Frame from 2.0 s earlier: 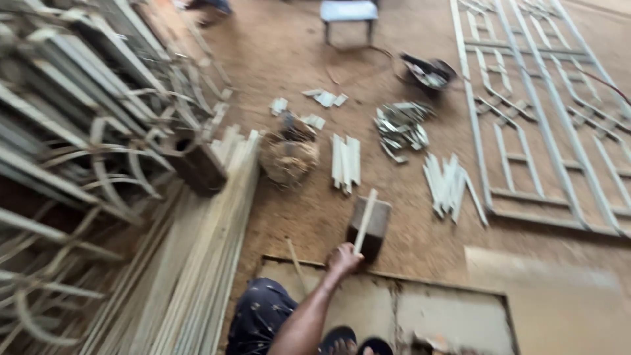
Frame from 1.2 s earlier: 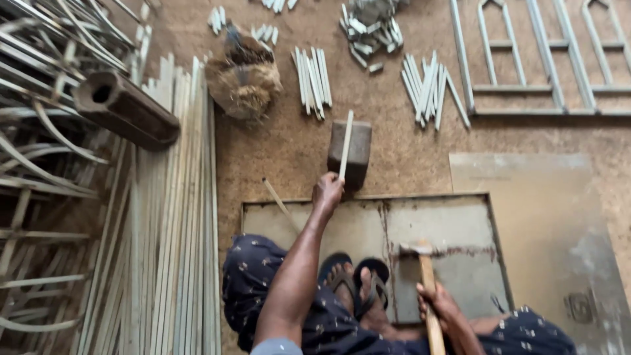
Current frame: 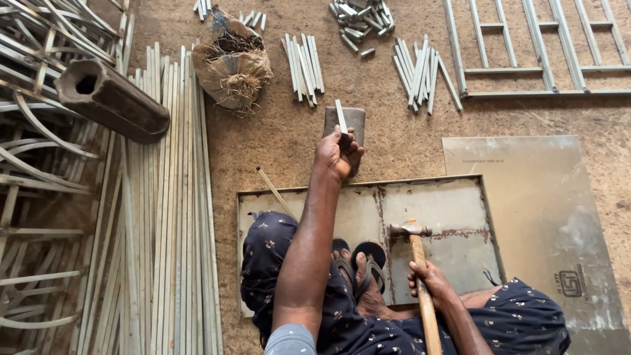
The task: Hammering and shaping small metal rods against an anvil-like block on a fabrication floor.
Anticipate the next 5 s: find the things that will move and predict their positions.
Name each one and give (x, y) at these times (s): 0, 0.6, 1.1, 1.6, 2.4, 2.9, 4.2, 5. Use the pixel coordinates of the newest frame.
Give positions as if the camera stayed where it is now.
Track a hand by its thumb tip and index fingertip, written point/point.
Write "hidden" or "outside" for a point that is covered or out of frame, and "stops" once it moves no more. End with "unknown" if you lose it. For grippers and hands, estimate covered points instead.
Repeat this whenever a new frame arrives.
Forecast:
wooden-handled ball-peen hammer: (422, 284) (416, 282) (422, 159) (399, 114) (404, 167) (433, 158) (409, 196) (411, 200)
short square metal rod: (341, 120) (339, 132) (346, 138) (349, 139) (348, 147) (343, 145) (333, 144) (339, 148)
left hand: (335, 125)/(350, 130) (339, 161)/(338, 168) (345, 163)/(351, 174) (349, 167)/(354, 179) (346, 172)/(351, 183) (336, 171)/(330, 175) (296, 152)/(297, 158) (305, 159)/(306, 163)
right hand: (411, 263)/(413, 266) (405, 285)/(409, 280) (405, 197)/(418, 187) (391, 152)/(401, 146) (393, 174)/(398, 161) (415, 183)/(425, 177) (398, 203)/(405, 196) (403, 201)/(411, 190)

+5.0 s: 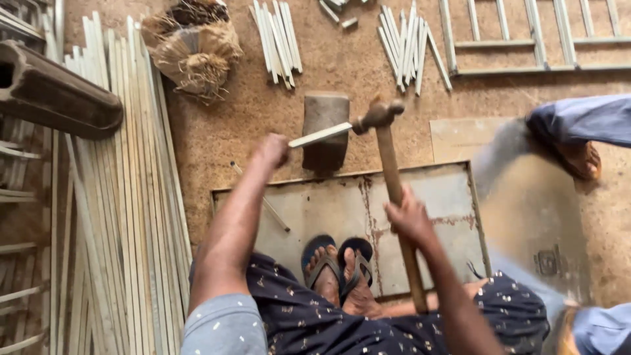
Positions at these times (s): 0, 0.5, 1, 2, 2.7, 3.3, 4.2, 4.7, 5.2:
wooden-handled ball-peen hammer: (396, 197) (402, 189) (405, 195) (342, 162) (398, 256) (396, 271) (403, 247) (376, 178) (383, 177)
short square metal rod: (317, 136) (309, 135) (313, 139) (305, 147) (313, 127) (312, 115) (324, 141) (324, 144) (323, 147)
left hand: (279, 151)/(282, 154) (275, 147)/(276, 148) (278, 151)/(276, 150) (306, 169)/(300, 174) (316, 156)/(315, 151) (307, 122)/(314, 124) (325, 167)/(328, 171) (322, 169)/(325, 180) (322, 170)/(322, 179)
right hand: (388, 199)/(396, 185) (389, 192)/(395, 178) (392, 204)/(403, 181) (351, 178)/(355, 162) (387, 250)/(388, 248) (386, 254)/(388, 252) (392, 262)/(398, 249) (371, 187)/(376, 170) (372, 183)/(378, 172)

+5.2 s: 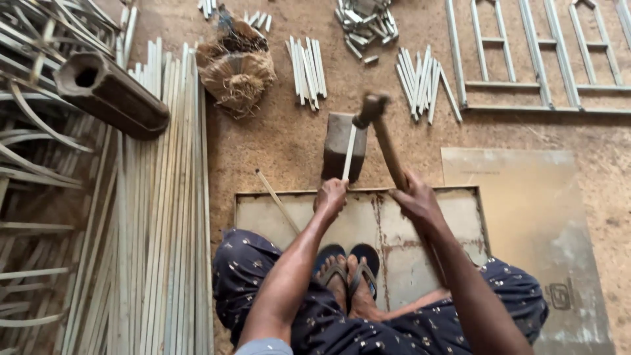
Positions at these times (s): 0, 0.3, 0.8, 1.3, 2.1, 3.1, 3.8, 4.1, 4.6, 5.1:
wooden-handled ball-peen hammer: (402, 184) (422, 261) (421, 278) (422, 286) (412, 153) (401, 179) (426, 273) (424, 270) (420, 272) (419, 271)
short square metal rod: (349, 155) (355, 151) (354, 83) (356, 142) (354, 152) (351, 160) (346, 152) (345, 152) (342, 149) (405, 206)
left hand: (346, 176)/(345, 185) (356, 166)/(361, 157) (362, 99)/(355, 93) (352, 162)/(353, 170) (353, 171)/(355, 183) (347, 177)/(349, 186) (345, 173)/(347, 184) (343, 173)/(346, 182) (340, 171)/(341, 179) (387, 226)/(380, 219)
right hand: (392, 189)/(398, 181) (409, 259)/(412, 254) (410, 273)/(412, 275) (410, 277)/(411, 276) (405, 170)/(414, 161) (397, 184)/(402, 169) (412, 267)/(416, 262) (413, 263)/(415, 261) (410, 262)/(419, 254) (389, 216)/(386, 214)

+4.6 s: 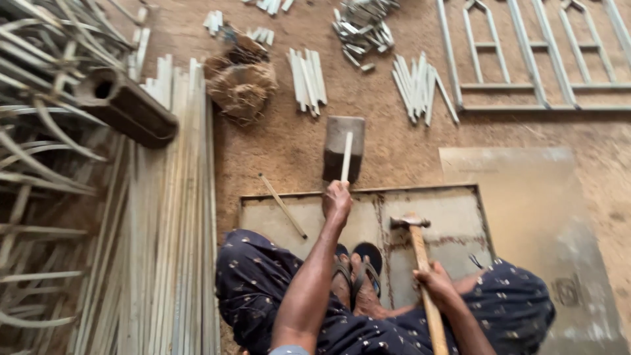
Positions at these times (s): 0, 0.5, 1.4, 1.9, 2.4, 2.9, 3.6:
wooden-handled ball-peen hammer: (425, 279) (423, 278) (423, 278) (424, 285) (419, 280) (418, 136) (389, 185)
short square metal rod: (346, 160) (407, 212) (388, 107) stops
short square metal rod: (283, 206) (283, 206) (284, 201) (321, 162) (348, 161) (345, 160) (343, 164)
left hand: (345, 181)/(345, 189) (391, 233)/(384, 226) (294, 226)/(288, 226) (320, 191)/(320, 200) (344, 187)/(347, 193) stops
right hand: (415, 271)/(424, 263) (393, 224)/(389, 222) (397, 257)/(397, 251) (412, 277)/(427, 262) (406, 279)/(413, 274) (405, 169)/(418, 165) (391, 193)/(398, 185)

